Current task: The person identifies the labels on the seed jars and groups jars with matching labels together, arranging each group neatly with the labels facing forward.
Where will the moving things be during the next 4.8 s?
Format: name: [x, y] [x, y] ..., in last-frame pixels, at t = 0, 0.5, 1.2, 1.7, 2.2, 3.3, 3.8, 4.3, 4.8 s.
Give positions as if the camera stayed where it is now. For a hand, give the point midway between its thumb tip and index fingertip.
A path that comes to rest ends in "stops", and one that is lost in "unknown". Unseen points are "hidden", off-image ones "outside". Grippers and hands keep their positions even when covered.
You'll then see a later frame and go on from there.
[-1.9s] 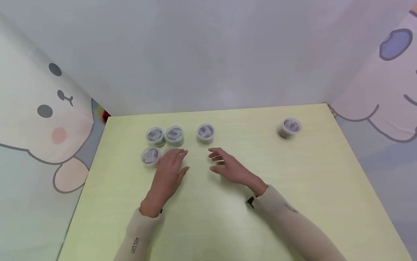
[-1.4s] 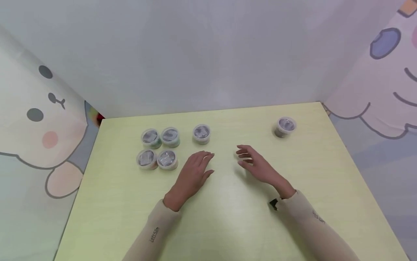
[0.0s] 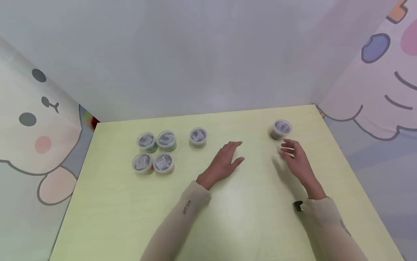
clear lidded seed jar with dark contents: [281, 130] [281, 130] [281, 130] [281, 129] [280, 129] [262, 140] [247, 150] [235, 158] [225, 161]
left hand: [243, 151] [250, 144] [266, 136] [275, 131] [276, 129] [257, 138] [244, 145] [234, 153] [224, 157]
right hand: [285, 145] [296, 137] [294, 130] [290, 128] [287, 127] [268, 139] [251, 149] [240, 157] [231, 158]

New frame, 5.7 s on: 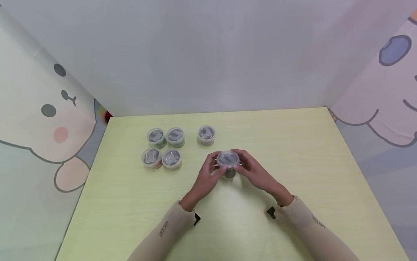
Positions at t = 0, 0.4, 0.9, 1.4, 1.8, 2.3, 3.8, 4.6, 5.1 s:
clear lidded seed jar with dark contents: [227, 163] [226, 163] [227, 164] [225, 163] [225, 162] [226, 165] [225, 164] [225, 162] [229, 153]
left hand: [224, 160] [223, 161] [223, 161] [223, 161] [223, 161] [223, 161] [222, 161] [222, 159] [226, 151]

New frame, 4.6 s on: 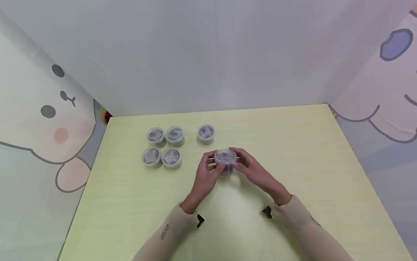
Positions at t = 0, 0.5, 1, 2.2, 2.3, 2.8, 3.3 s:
clear lidded seed jar with dark contents: [225, 161] [229, 152] [231, 143] [226, 134] stops
left hand: [222, 158] [226, 150] [229, 142] [224, 134] stops
right hand: [231, 156] [233, 150] [235, 141] [230, 131] stops

